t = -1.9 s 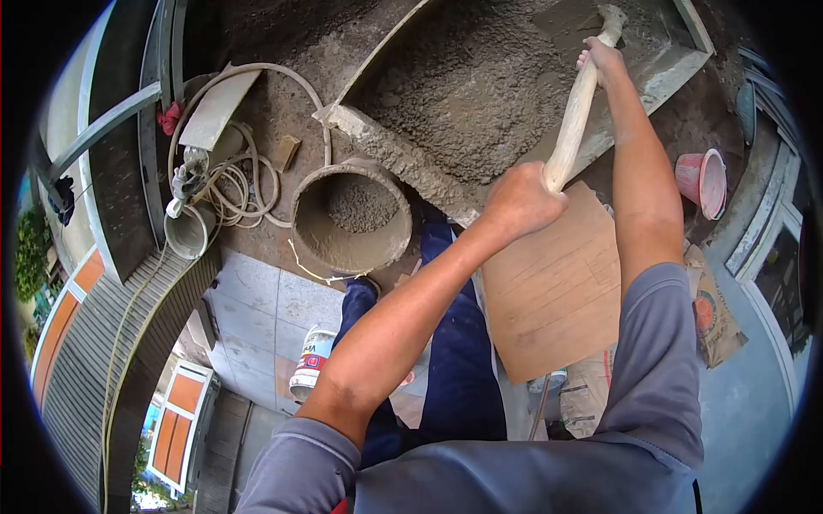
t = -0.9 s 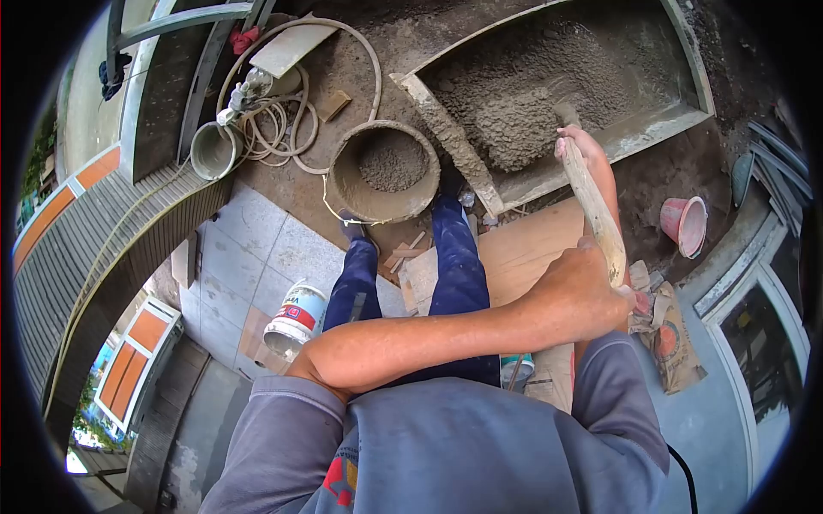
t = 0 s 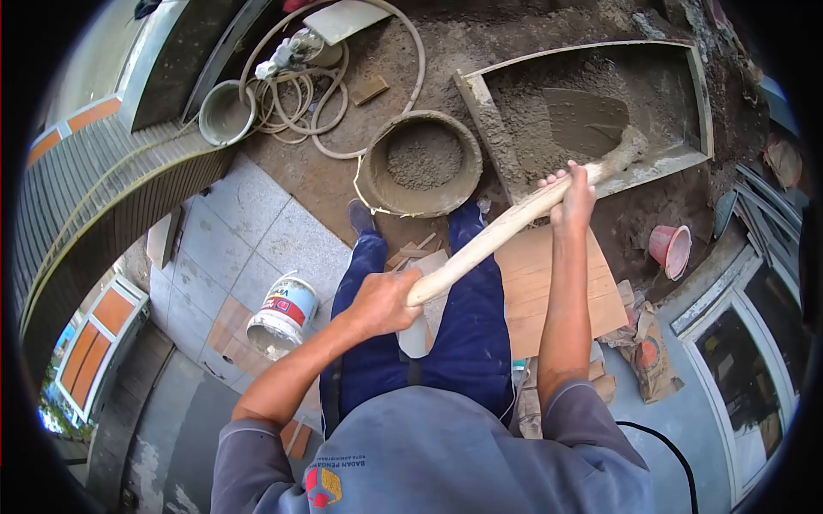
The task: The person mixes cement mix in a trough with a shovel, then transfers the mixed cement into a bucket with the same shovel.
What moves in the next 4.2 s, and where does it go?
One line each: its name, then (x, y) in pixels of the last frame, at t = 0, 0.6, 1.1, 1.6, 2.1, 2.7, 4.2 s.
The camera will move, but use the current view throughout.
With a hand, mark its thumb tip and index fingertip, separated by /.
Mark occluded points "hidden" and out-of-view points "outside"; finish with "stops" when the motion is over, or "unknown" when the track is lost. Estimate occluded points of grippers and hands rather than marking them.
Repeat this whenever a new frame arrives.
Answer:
wooden-handled shovel (hoe): (540, 202) (572, 111) (562, 148) (609, 177) (555, 219) (537, 209) (581, 152)
left hand: (415, 304)/(414, 287) (578, 169)/(566, 159) (627, 221)/(610, 211) (686, 253)/(663, 238) (461, 414)/(467, 370) (393, 321)/(393, 307) (252, 343)/(257, 345)
right hand: (572, 163)/(568, 168) (584, 81)/(581, 87) (559, 114)/(557, 117) (599, 152)/(602, 156) (569, 180)/(566, 184) (560, 189)/(559, 192) (611, 287)/(616, 274)

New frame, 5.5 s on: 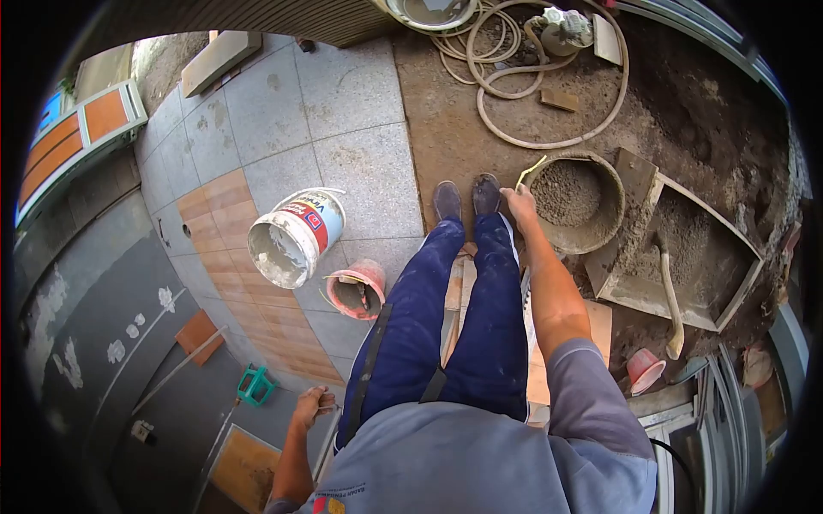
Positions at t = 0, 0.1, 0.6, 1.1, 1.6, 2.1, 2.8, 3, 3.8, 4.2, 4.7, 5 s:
cement-coated bucket with yellow wire handle: (574, 200) (575, 201) (567, 202) (539, 203) (439, 127) (319, 96) (235, 95) (213, 103) (126, 122) (103, 127) (103, 117) (122, 89)
left hand: (321, 387)/(328, 389) (322, 386)/(329, 389) (281, 364)/(291, 362) (277, 390)/(286, 393) (195, 340)/(201, 343) (131, 302)/(135, 305) (142, 301)/(146, 304) (130, 283)/(135, 286) (114, 189)/(119, 191) (116, 136)/(120, 129) (107, 115)/(112, 106) (114, 97)/(121, 89)
right hand: (504, 188)/(520, 186) (522, 185)/(521, 199) (595, 223)/(597, 239) (558, 233)/(554, 250) (403, 182)/(394, 202) (248, 134)/(240, 147) (166, 123)/(161, 135) (152, 118)/(146, 127) (92, 136)/(90, 140) (44, 174)/(42, 178) unknown

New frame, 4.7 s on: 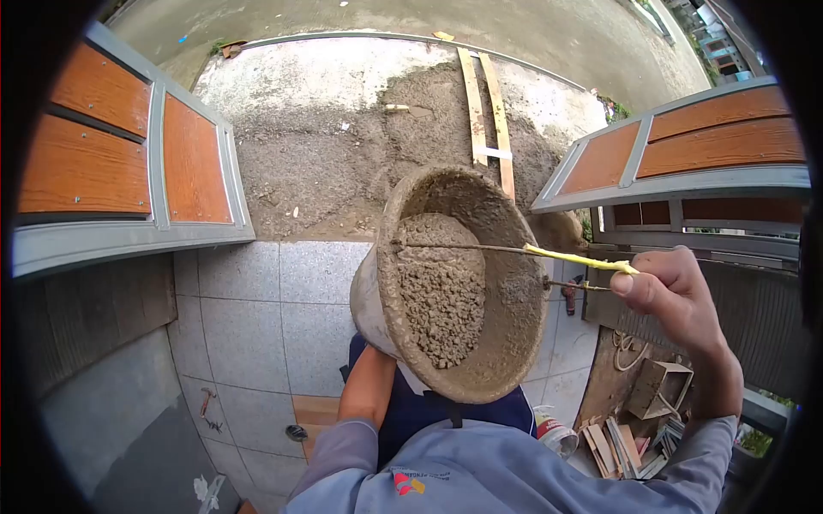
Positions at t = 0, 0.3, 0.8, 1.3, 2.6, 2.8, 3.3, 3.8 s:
cement-coated bucket with yellow wire handle: (450, 283) (442, 206) (467, 143) (491, 104) (382, 171) (437, 161) (504, 369) (465, 422)
left hand: (398, 259)/(422, 253) (387, 214)/(405, 212) (417, 116)/(414, 127) (488, 57)/(460, 55) (312, 181)/(325, 190) (326, 189)/(331, 208) (208, 299)/(207, 306) (184, 343)/(186, 347)
right hand: (617, 278)/(637, 308) (519, 171)/(535, 194) (519, 154)/(516, 166) (537, 145)/(533, 157) (452, 151)/(454, 175) (515, 200)/(512, 236) (506, 377)/(497, 390) (470, 423)/(468, 428)

